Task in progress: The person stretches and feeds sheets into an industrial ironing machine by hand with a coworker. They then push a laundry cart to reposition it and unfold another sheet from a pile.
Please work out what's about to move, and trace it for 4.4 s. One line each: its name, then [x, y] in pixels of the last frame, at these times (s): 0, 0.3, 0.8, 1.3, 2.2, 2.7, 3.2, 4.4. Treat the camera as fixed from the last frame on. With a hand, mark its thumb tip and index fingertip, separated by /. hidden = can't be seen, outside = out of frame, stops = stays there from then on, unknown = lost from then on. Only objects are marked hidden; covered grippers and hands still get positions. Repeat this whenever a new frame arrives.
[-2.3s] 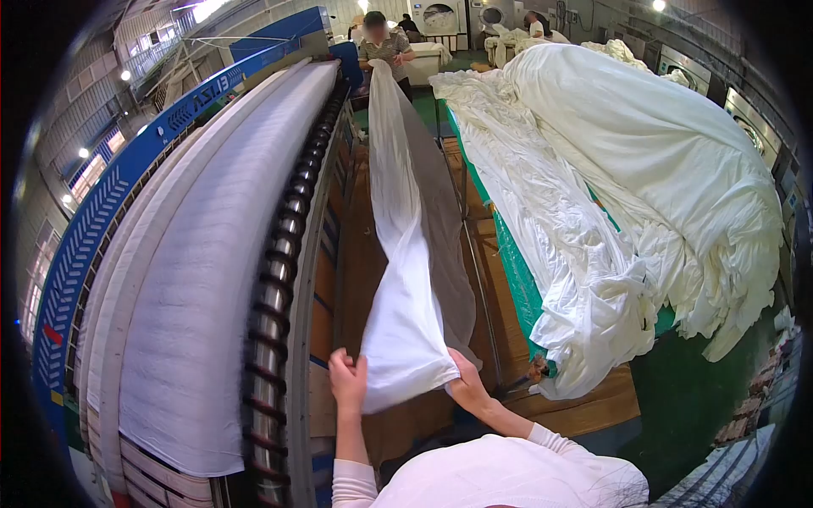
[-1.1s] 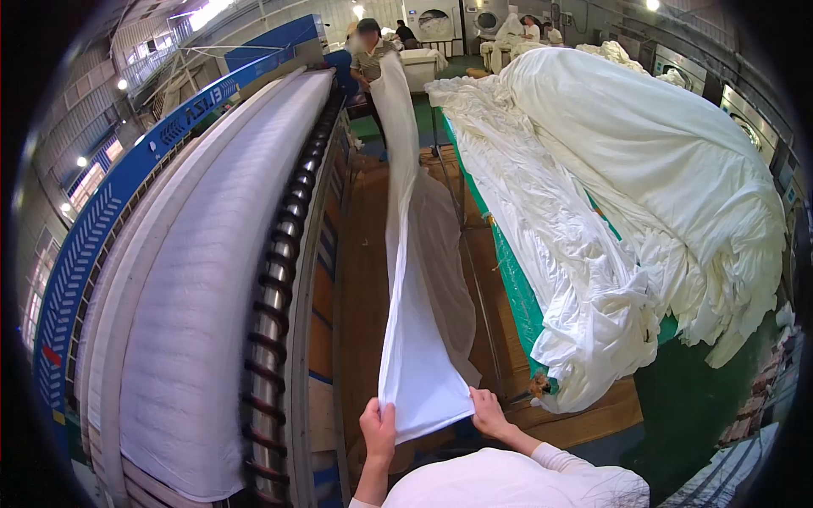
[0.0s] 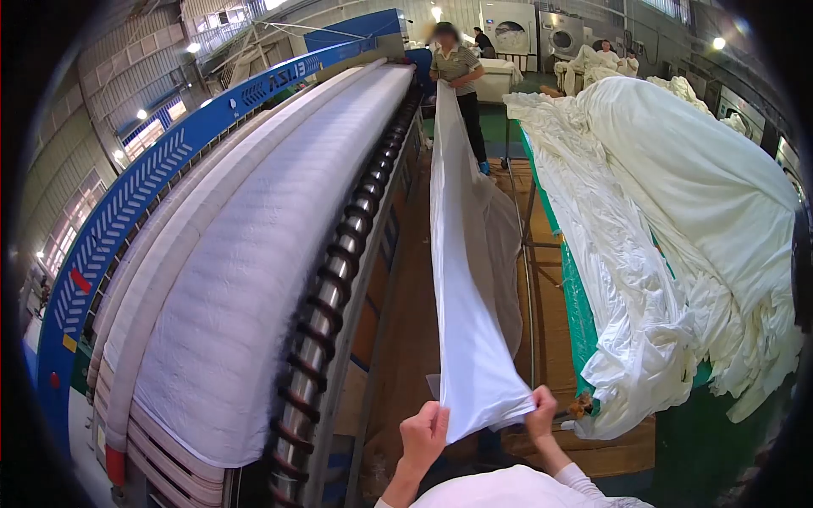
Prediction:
white bed sheet: [471, 279] [464, 285] [457, 288] [460, 288] [382, 297] [408, 275] hidden [368, 214]
left hand: [446, 408]/[439, 417] [426, 400]/[422, 407] [420, 400]/[417, 408] [425, 403]/[420, 410] [238, 398]/[239, 400] [167, 369]/[157, 361] unknown
right hand: [526, 394]/[535, 403] [525, 392]/[536, 402] [499, 426]/[499, 423] [489, 430]/[491, 428] [386, 453]/[390, 444] [380, 421]/[380, 415] unknown

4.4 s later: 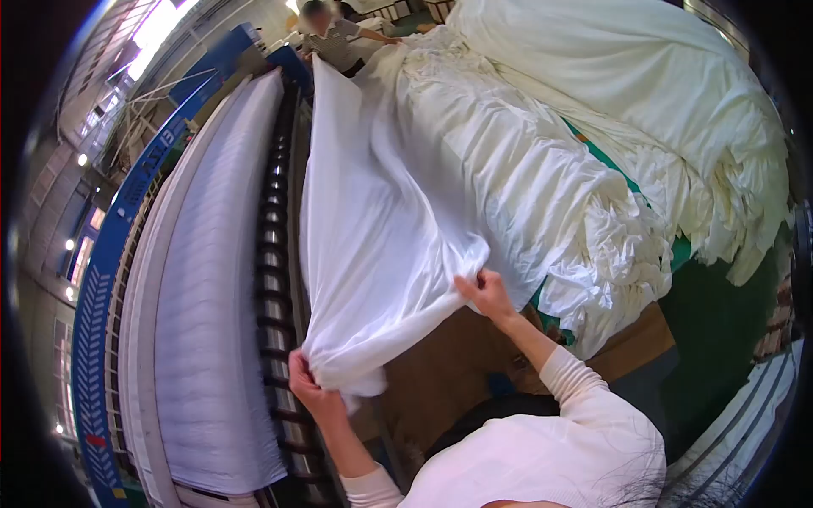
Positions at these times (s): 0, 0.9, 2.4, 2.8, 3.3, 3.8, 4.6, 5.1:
white bed sheet: [387, 235] [355, 251] [406, 303] [402, 310] [362, 290] [383, 293] [304, 366] [281, 316]
left hand: [330, 356]/[320, 345] [299, 293]/[294, 274] [387, 373]/[400, 366] [367, 392]/[368, 378] [327, 443]/[334, 435] [381, 442]/[377, 433] outside unknown
right hand: [464, 274]/[465, 271] [346, 415]/[342, 427] [446, 343]/[434, 325] [460, 332]/[455, 311] [502, 365]/[501, 363] [507, 384]/[506, 382] [404, 483]/[399, 473] unknown

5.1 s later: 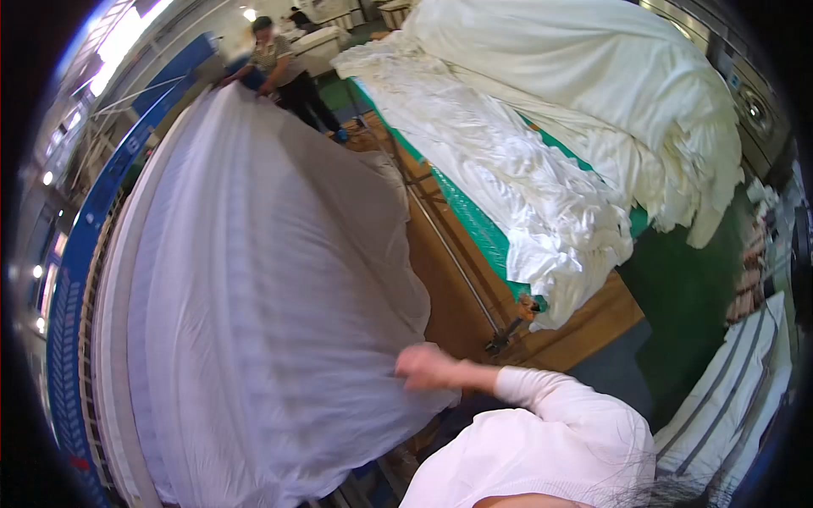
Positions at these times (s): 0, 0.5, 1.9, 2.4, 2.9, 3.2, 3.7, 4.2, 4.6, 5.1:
white bed sheet: [258, 306] [235, 273] [172, 336] stops
white bed sheet: hidden hidden [333, 212] [339, 242] [353, 264] [322, 264] [367, 245] [331, 224] [318, 248] [333, 276]

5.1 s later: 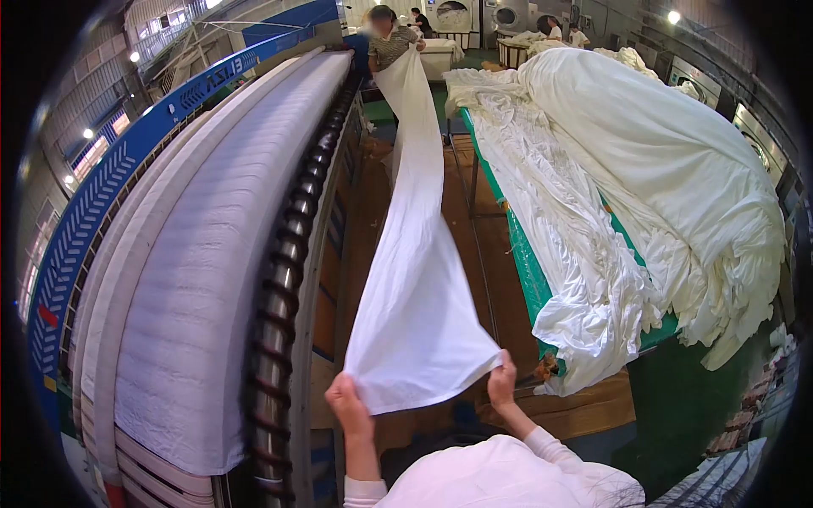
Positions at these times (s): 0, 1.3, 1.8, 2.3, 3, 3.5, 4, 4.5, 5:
white bed sheet: [417, 267] [361, 288] [327, 261] [326, 211] [227, 235] stops
white bed sheet: hidden hidden hidden [571, 233] [475, 206] [416, 243] [443, 235] [445, 204] [448, 224]
left hand: [347, 375]/[356, 391] [213, 389]/[216, 397] [140, 387]/[134, 384] [222, 363]/[208, 353] [456, 327]/[448, 310] [424, 285]/[431, 287] [420, 314]/[443, 317] [440, 227]/[444, 217] [446, 321]/[457, 317]
right hand: [497, 357]/[492, 358] [401, 420]/[397, 409] [355, 414]/[350, 406] [619, 289]/[627, 289] [461, 244]/[446, 244] [450, 361]/[424, 360] [481, 310]/[477, 347] [548, 298]/[515, 313] [549, 274]/[523, 268]

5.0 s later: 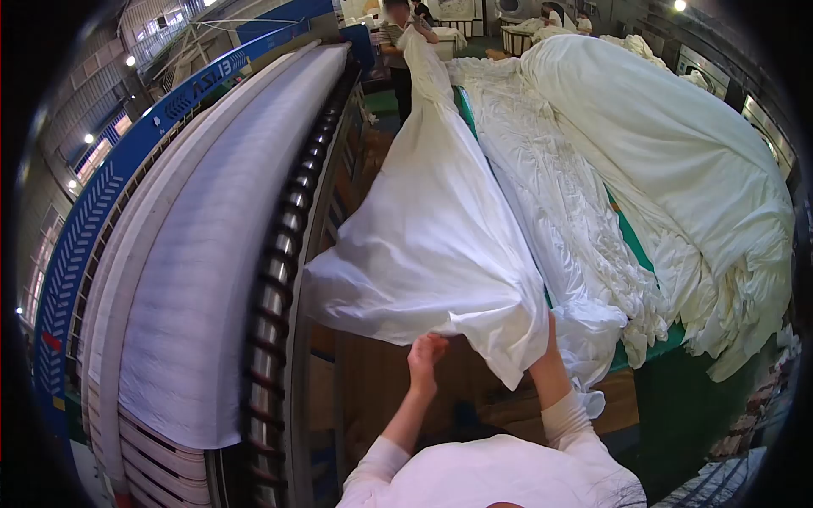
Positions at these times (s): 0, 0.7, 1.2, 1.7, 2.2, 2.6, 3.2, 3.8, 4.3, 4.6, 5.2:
white bed sheet: [432, 241] [438, 201] [455, 222] [435, 264] [408, 263] [405, 282] [274, 333] [328, 285] [266, 207] stops
white bed sheet: hidden hidden hidden hidden hidden hidden hidden hidden [590, 210] [509, 248] [429, 254]
left hand: [429, 345]/[444, 337] [490, 294]/[495, 284] [434, 356]/[444, 343] [376, 335]/[381, 337] [386, 388]/[374, 374] [389, 402]/[395, 392] [156, 417]/[158, 421] [119, 413]/[112, 414] [288, 355]/[285, 341] [434, 370]/[416, 343] [324, 394]/[307, 358]
right hand: [542, 299]/[513, 291] [545, 324]/[513, 327] [485, 295]/[482, 300] [499, 320]/[499, 319] [424, 413]/[442, 372] [407, 417]/[415, 389] [312, 464]/[298, 448] [447, 356]/[449, 346] [619, 251]/[611, 242] [351, 326]/[322, 326] [527, 321]/[544, 285]

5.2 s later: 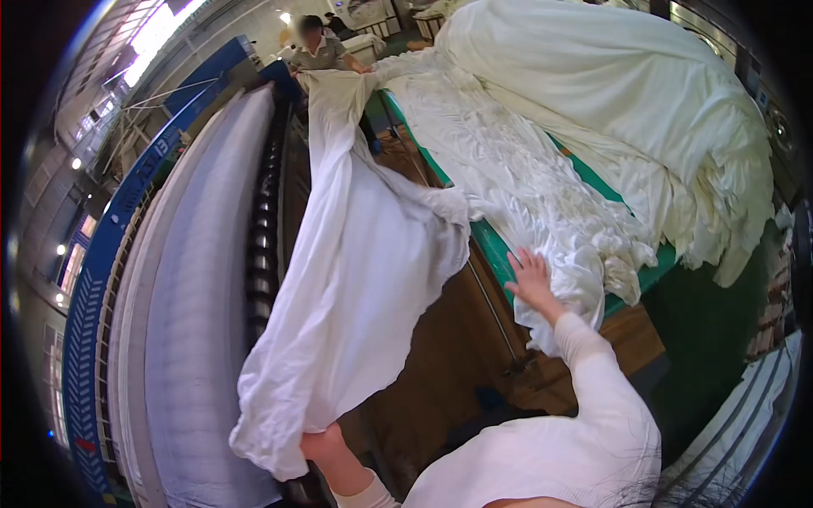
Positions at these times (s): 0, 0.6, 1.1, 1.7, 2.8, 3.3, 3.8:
white bed sheet: [356, 267] [339, 264] [384, 272] [361, 274] [391, 255] [333, 275] [344, 286]
left hand: [300, 417]/[279, 389] [298, 383]/[296, 370] [320, 401]/[317, 385] [328, 388]/[339, 369] [423, 351]/[438, 350] [377, 406]/[381, 412] [400, 400]/[396, 411]
right hand: [503, 293]/[507, 253] [416, 356]/[413, 338] [488, 336]/[492, 332] [441, 359]/[435, 346] [471, 309]/[468, 286] [479, 398]/[477, 401] [501, 402]/[501, 403]

